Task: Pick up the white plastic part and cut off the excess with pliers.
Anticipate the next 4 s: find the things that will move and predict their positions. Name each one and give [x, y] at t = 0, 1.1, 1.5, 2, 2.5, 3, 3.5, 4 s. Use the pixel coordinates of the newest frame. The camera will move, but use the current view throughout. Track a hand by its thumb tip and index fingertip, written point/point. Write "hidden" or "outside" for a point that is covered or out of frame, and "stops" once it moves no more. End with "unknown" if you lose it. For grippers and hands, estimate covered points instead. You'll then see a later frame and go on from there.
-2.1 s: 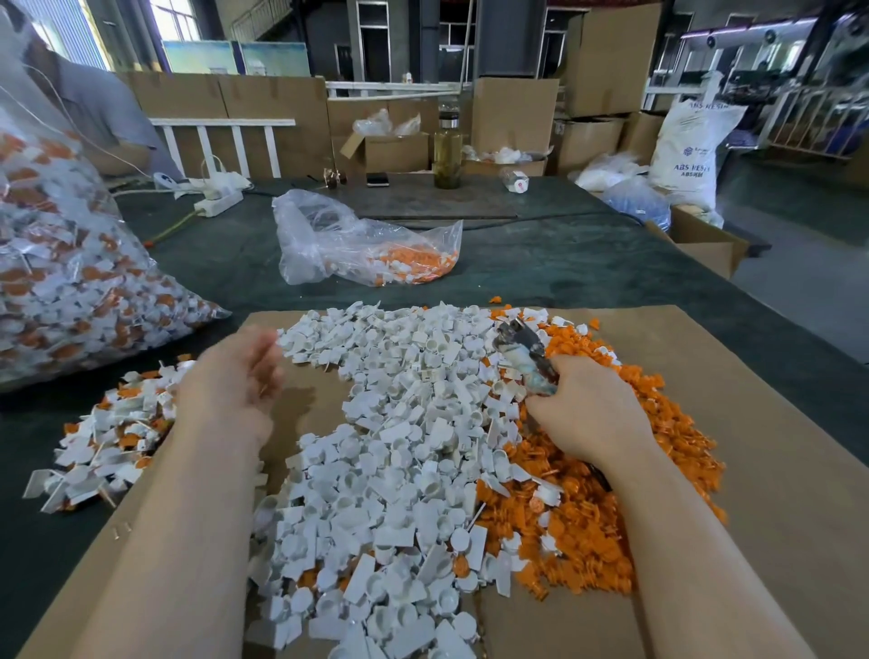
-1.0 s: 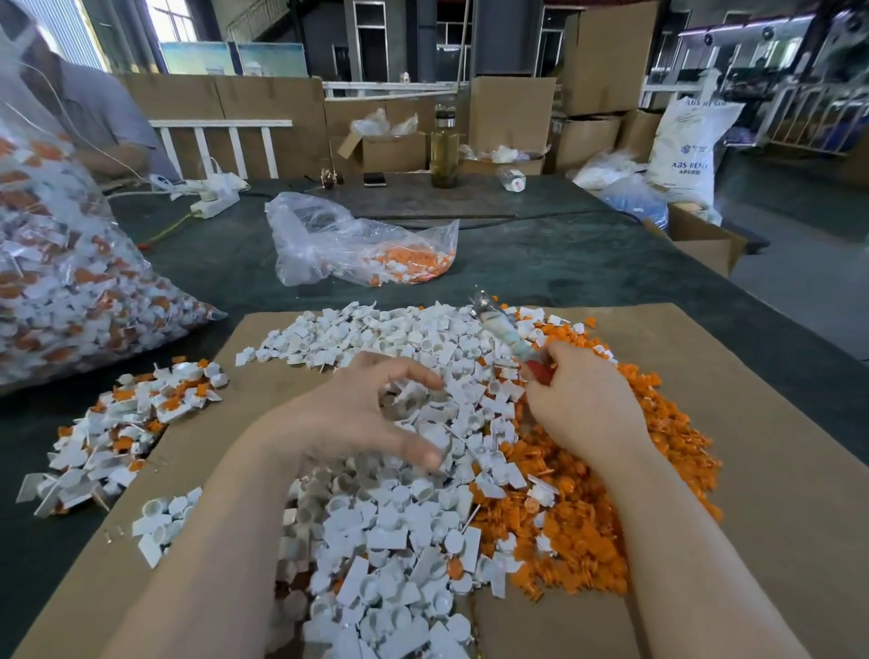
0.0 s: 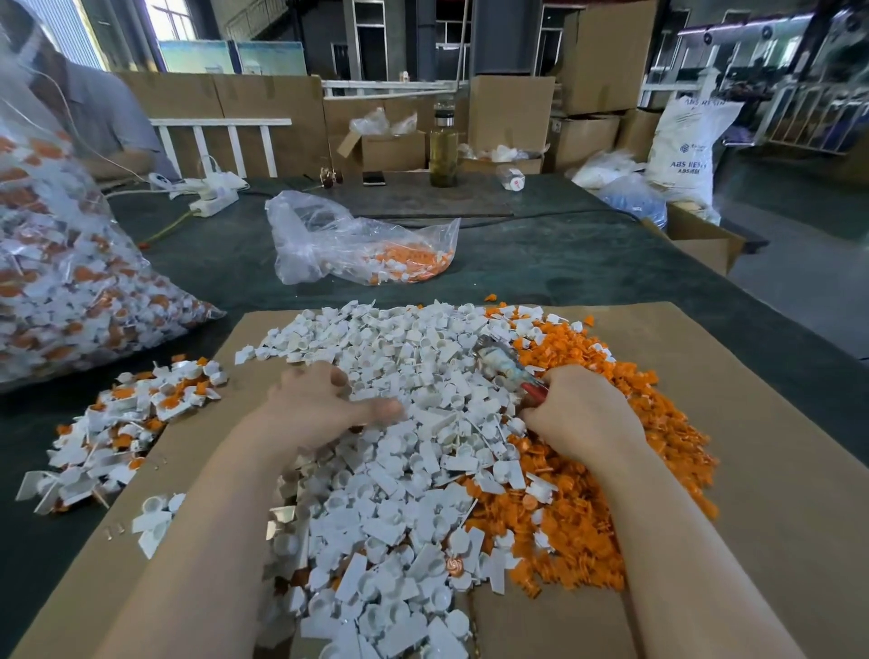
red-handled pliers wrapped in tape: [509, 368] [507, 320] [472, 322] [496, 305] [507, 292] [508, 289] [504, 290] [496, 292]
white plastic part: hidden [443, 367] [453, 365] [457, 360] [442, 332] [449, 336] stops
small orange plastic piece: hidden [501, 362] [470, 367] [479, 354] [473, 348] [471, 342] [467, 342] [470, 331]
left hand: [408, 401]/[350, 378] [463, 378]/[460, 355] [463, 360]/[473, 349] [474, 375]/[474, 337] [445, 323]/[457, 340] [448, 329]/[453, 340] [455, 345]/[451, 336] [464, 346]/[456, 342]
right hand: [530, 406]/[542, 409] [498, 369]/[517, 368] [468, 372]/[496, 389] [475, 341]/[478, 359] [477, 338]/[482, 343] [478, 332]/[480, 341] [476, 332]/[478, 341] [474, 330]/[488, 339]

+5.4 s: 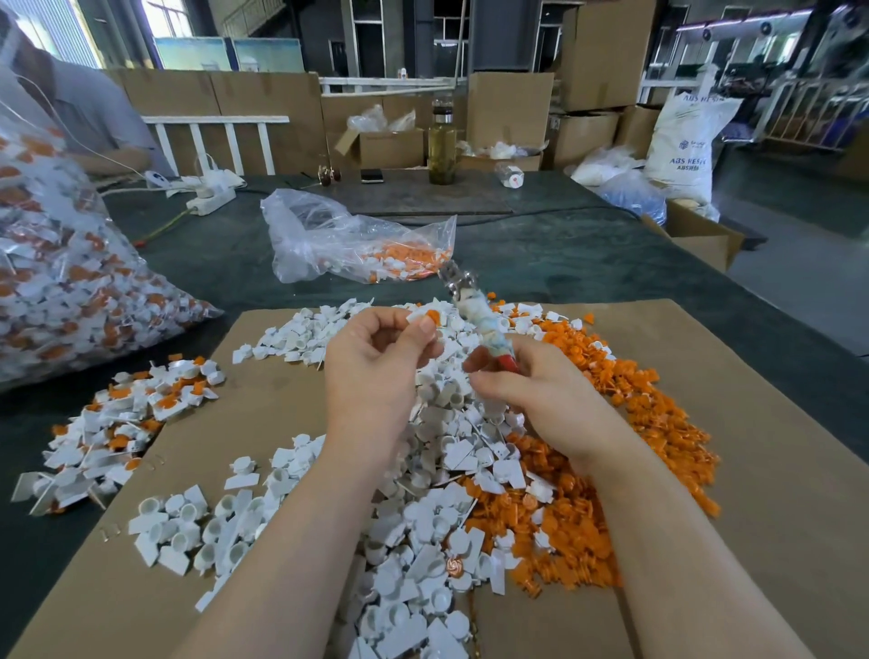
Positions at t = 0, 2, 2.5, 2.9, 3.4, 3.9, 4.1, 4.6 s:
red-handled pliers wrapped in tape: [479, 312] [524, 350] [512, 368] [525, 329] [518, 297] [515, 283] [504, 286] [505, 286]
white plastic part: hidden hidden hidden [357, 387] [402, 327] [440, 329] [451, 331] [465, 337]
small orange plastic piece: hidden hidden hidden hidden [499, 344] [475, 333] [469, 336] [476, 338]
left hand: [424, 321]/[422, 324] [202, 351]/[212, 338] [363, 380]/[373, 367] [352, 383]/[366, 376] [410, 342]/[401, 333] [450, 337]/[436, 333] [457, 339]/[449, 336] [467, 343]/[474, 342]
right hand: [470, 375]/[471, 372] [544, 389]/[555, 402] [529, 392]/[544, 407] [527, 359]/[531, 376] [503, 337]/[500, 329] [478, 334]/[500, 321] stops

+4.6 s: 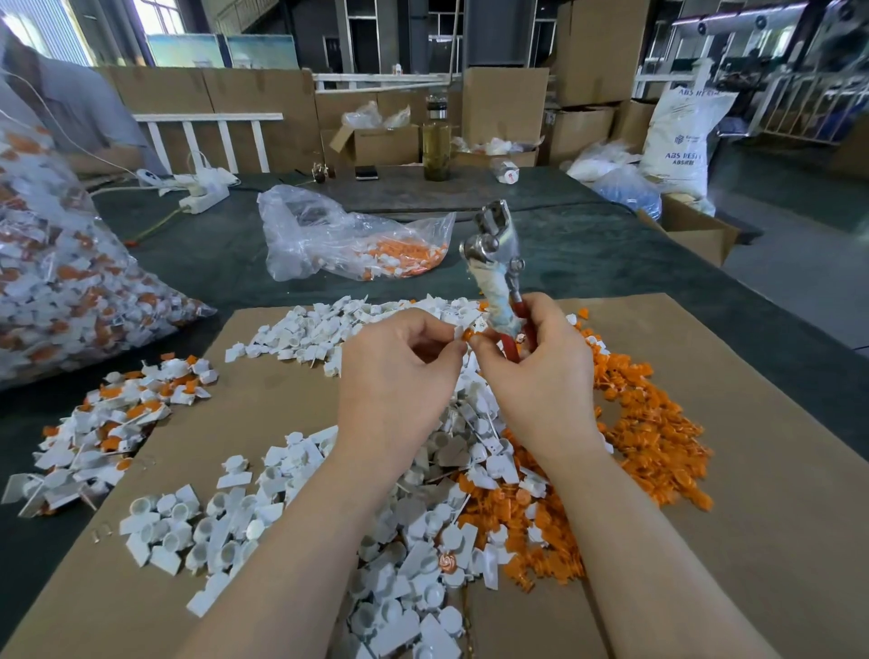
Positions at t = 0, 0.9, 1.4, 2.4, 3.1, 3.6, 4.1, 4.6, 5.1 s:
red-handled pliers wrapped in tape: [497, 281] [489, 282] [486, 283] [459, 334] [450, 341] [500, 315] [528, 340] [509, 357] [509, 354]
white plastic part: [458, 333] [451, 332] [437, 323] [393, 305] [391, 307] hidden hidden hidden hidden
small orange plastic piece: [468, 334] [466, 333] [452, 323] [410, 303] [404, 304] hidden hidden hidden hidden
left hand: [460, 339]/[467, 338] [460, 333]/[454, 332] [447, 325]/[438, 328] [404, 309]/[401, 307] [401, 312]/[400, 311] [212, 376]/[226, 368] [159, 380]/[169, 355] [322, 388]/[333, 361] [330, 387]/[328, 375]
right hand: [470, 331]/[492, 314] [472, 336]/[479, 317] [463, 322]/[472, 339] [452, 392]/[457, 382] [459, 394]/[456, 398] [502, 358]/[514, 367] [540, 378]/[547, 389] [529, 383]/[540, 387] [525, 380]/[536, 386]

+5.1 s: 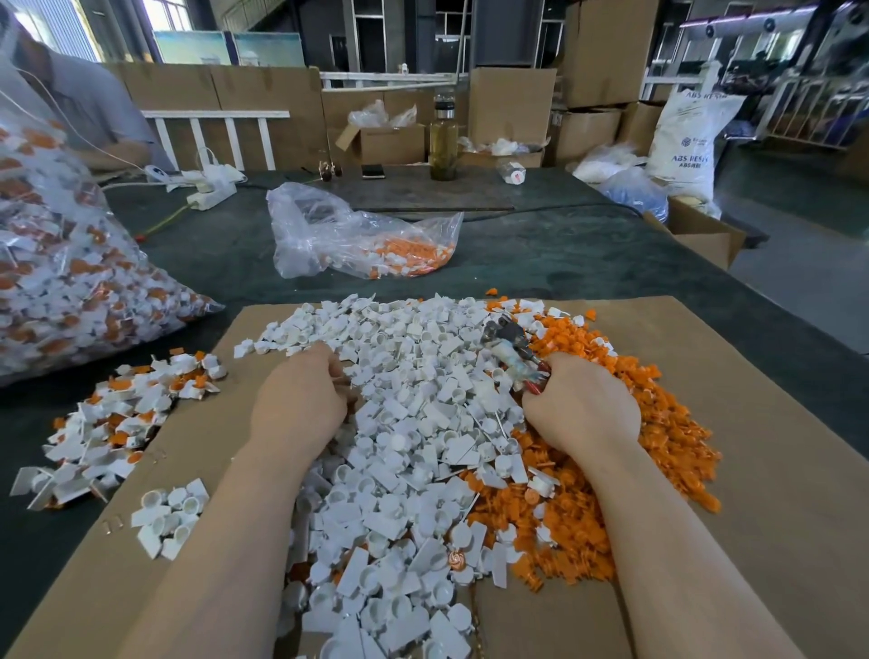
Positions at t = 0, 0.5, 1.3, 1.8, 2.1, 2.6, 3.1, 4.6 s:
red-handled pliers wrapped in tape: [516, 355] [537, 315] [568, 330] [533, 361] [531, 306] [507, 290] [510, 286] [486, 319]
white plastic part: hidden [379, 345] [390, 332] [405, 335] [434, 338] [450, 337] [463, 329] [418, 313]
small orange plastic piece: hidden hidden hidden hidden [503, 365] [469, 341] [477, 331] [433, 312]
left hand: [337, 384]/[335, 372] [369, 352]/[391, 336] [390, 335]/[399, 323] [410, 340]/[405, 339] [445, 340]/[438, 347] [461, 342]/[457, 347] [469, 334]/[465, 331] [426, 318]/[424, 316]
right hand: [532, 380]/[543, 386] [531, 361]/[536, 354] [573, 373]/[574, 379] [557, 392]/[563, 393] [507, 344]/[521, 351] [478, 335]/[487, 323] [479, 332]/[498, 323] [485, 390]/[482, 374]

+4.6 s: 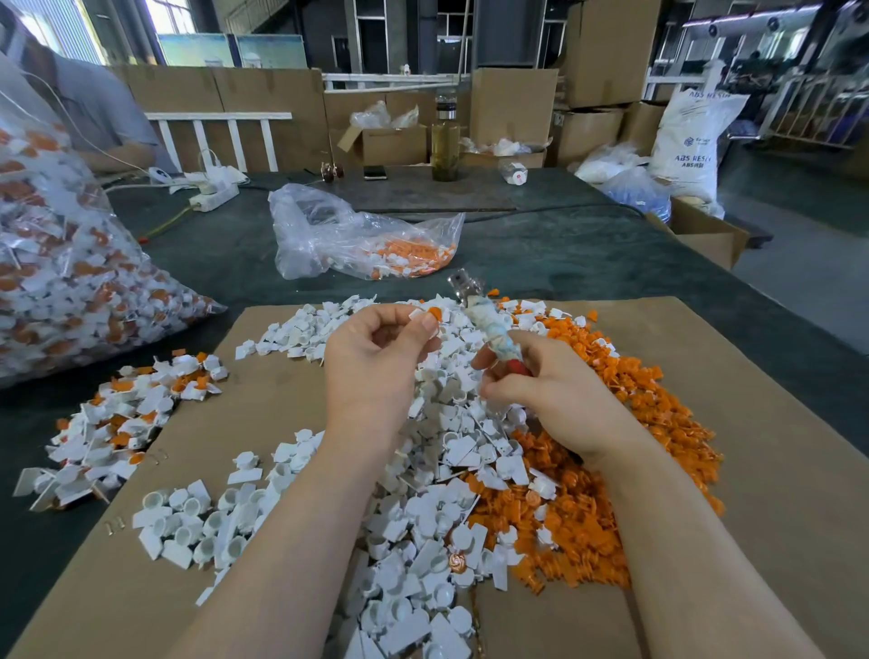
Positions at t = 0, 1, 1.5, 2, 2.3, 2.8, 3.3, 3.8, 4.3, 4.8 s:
red-handled pliers wrapped in tape: [487, 319] [460, 344] [544, 312] [567, 342] [550, 353] [533, 363] [539, 354] [535, 340] [501, 293] [509, 287]
white plastic part: hidden hidden hidden hidden hidden hidden [364, 352] [406, 345] [437, 331] [460, 329]
left hand: [428, 318]/[426, 317] [416, 314]/[416, 315] [219, 375]/[235, 364] [214, 350]/[227, 337] [341, 372]/[348, 345] [354, 393]/[345, 390] [351, 354]/[374, 341] [408, 352]/[406, 346] [446, 337]/[437, 334] [466, 330]/[467, 326]
right hand: [486, 391]/[483, 374] [470, 398]/[462, 397] [547, 354]/[549, 361] [581, 382]/[598, 371] [567, 392]/[581, 380] [551, 395]/[563, 394] [551, 389]/[563, 394] [543, 367]/[558, 380] [476, 338]/[486, 328] [476, 336]/[504, 328]

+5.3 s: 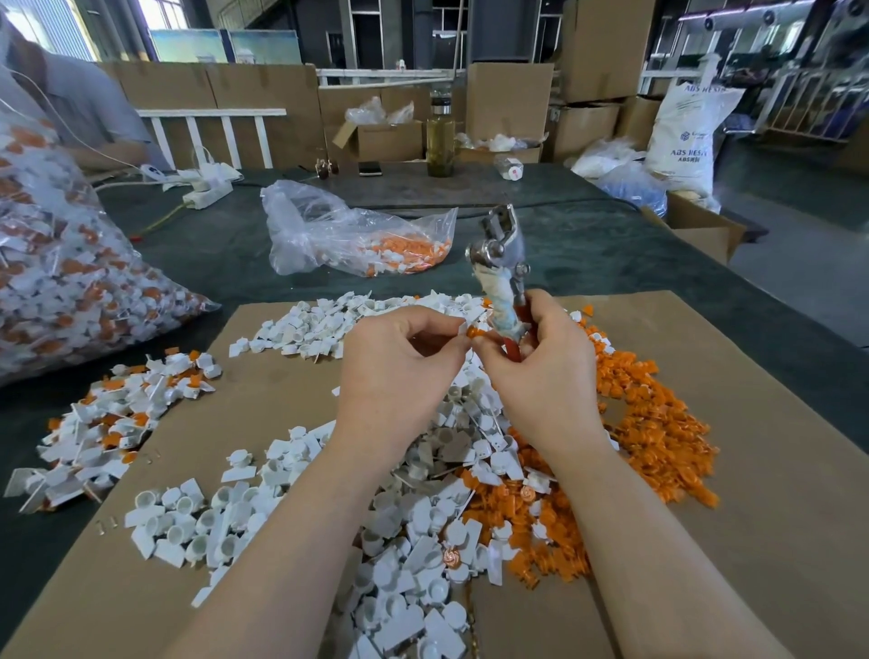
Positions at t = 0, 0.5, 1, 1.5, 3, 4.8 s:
red-handled pliers wrapped in tape: [502, 283] [485, 290] [498, 290] [457, 333] [464, 331] [548, 347]
white plastic part: [463, 329] [459, 333] [426, 315] [396, 298] [405, 305] hidden
small orange plastic piece: [474, 332] [469, 335] [443, 317] [411, 297] [421, 304] hidden
left hand: [465, 334]/[473, 328] [459, 336]/[471, 332] [435, 318]/[431, 312] [407, 304]/[404, 295] [417, 311]/[414, 306] [332, 350]/[333, 338]
right hand: [470, 335]/[495, 324] [463, 337]/[480, 316] [479, 344]/[474, 329] [458, 401]/[455, 382] [456, 392]/[451, 374] [561, 379]/[579, 386]

